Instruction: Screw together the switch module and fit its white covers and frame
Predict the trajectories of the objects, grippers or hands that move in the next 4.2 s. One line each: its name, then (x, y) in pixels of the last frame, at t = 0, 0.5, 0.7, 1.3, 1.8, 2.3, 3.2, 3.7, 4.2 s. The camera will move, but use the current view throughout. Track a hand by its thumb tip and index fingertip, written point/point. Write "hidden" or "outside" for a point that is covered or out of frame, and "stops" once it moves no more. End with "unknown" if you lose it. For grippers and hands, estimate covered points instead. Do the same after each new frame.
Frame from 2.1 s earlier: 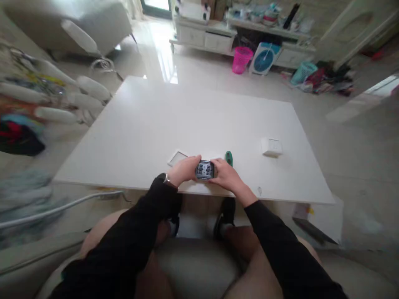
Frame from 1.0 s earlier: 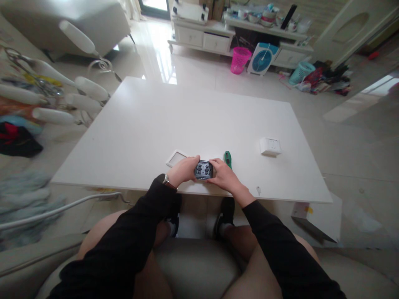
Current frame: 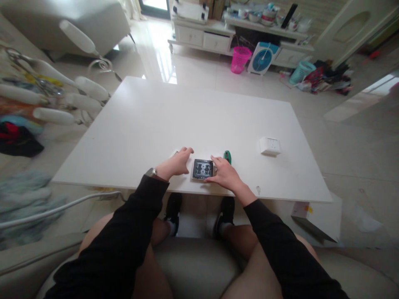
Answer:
left hand: (186, 172)/(194, 155) (184, 171)/(184, 158) (182, 170)/(183, 158) (192, 156)/(195, 148) (199, 157)/(203, 156) (198, 159)/(203, 159) (213, 164)/(213, 164) (208, 158)/(211, 160) (208, 161)/(211, 161)
right hand: (204, 180)/(208, 158) (225, 159)/(221, 157) (225, 166)/(221, 165) (226, 171)/(224, 173) (234, 165)/(231, 166) (228, 182)/(226, 181) (212, 161)/(214, 164) (231, 158)/(232, 157) (229, 167)/(230, 166)

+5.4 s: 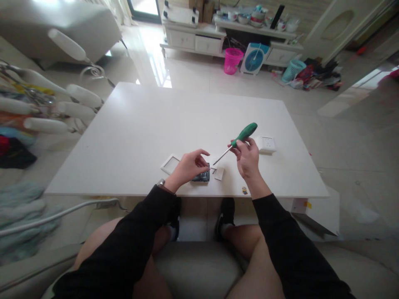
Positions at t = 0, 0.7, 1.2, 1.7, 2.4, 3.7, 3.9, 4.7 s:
green-handled screwdriver: (246, 134) (240, 135) (243, 137) (241, 137) (236, 137) (229, 143) (229, 143) (226, 144)
left hand: (209, 169)/(210, 158) (210, 170)/(209, 157) (209, 168)/(208, 156) (209, 168)/(208, 156) (209, 169)/(210, 157) (202, 182)/(204, 167) stops
right hand: (237, 140)/(242, 140) (227, 144)/(236, 142) (229, 142)/(240, 140) (228, 143)/(239, 142) (221, 146)/(231, 142) (218, 153)/(227, 144) stops

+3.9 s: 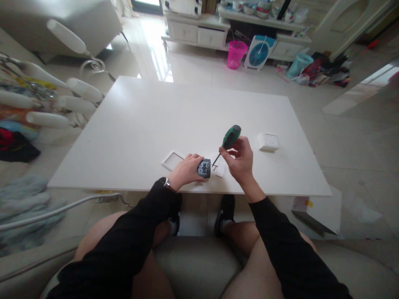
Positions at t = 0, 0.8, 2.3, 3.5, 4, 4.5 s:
green-handled screwdriver: (231, 138) (230, 138) (225, 141) (215, 147) (216, 146) (218, 147)
right hand: (219, 149)/(228, 140) (218, 150)/(227, 142) (213, 153)/(222, 144) (207, 158)/(213, 147) stops

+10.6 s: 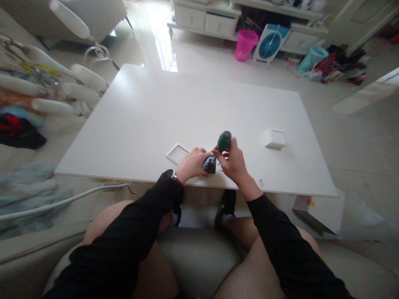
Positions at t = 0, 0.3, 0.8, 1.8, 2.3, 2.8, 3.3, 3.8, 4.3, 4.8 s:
green-handled screwdriver: (224, 142) (224, 141) (224, 141) (224, 141) (228, 142) (226, 142) (226, 142) (231, 140) (233, 138) (234, 136)
left hand: (209, 174)/(211, 160) (208, 175)/(211, 160) (211, 164)/(214, 163) (209, 173)/(210, 160) (209, 173)/(210, 161) (210, 173)/(211, 162) (210, 172)/(211, 161) (208, 174)/(209, 160) (205, 173)/(208, 157) (203, 171)/(212, 161)
right hand: (211, 151)/(218, 138) (211, 150)/(218, 139) (211, 151)/(217, 138) (211, 150)/(221, 142) (216, 148)/(222, 135) (214, 149)/(222, 146) (214, 149)/(221, 144) (219, 145)/(227, 142) (222, 142)/(228, 139) (223, 141)/(228, 137)

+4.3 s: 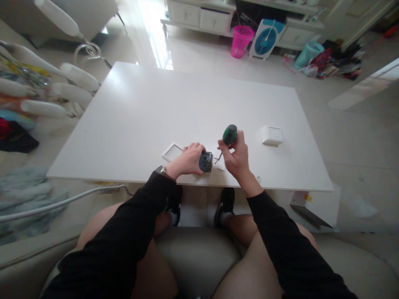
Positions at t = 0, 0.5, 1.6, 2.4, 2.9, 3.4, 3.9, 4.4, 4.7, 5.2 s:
green-handled screwdriver: (229, 135) (230, 134) (229, 129) (223, 128) (213, 132) (211, 134) (213, 133) (205, 130) (201, 129) (199, 128)
right hand: (218, 141)/(224, 137) (219, 139)/(224, 135) (218, 134)/(221, 126) (215, 135)/(214, 125) (206, 139)/(209, 130) (204, 140)/(208, 134) (206, 140)/(208, 133) (199, 139)/(204, 127) (196, 139)/(200, 126) (195, 137)/(200, 125)

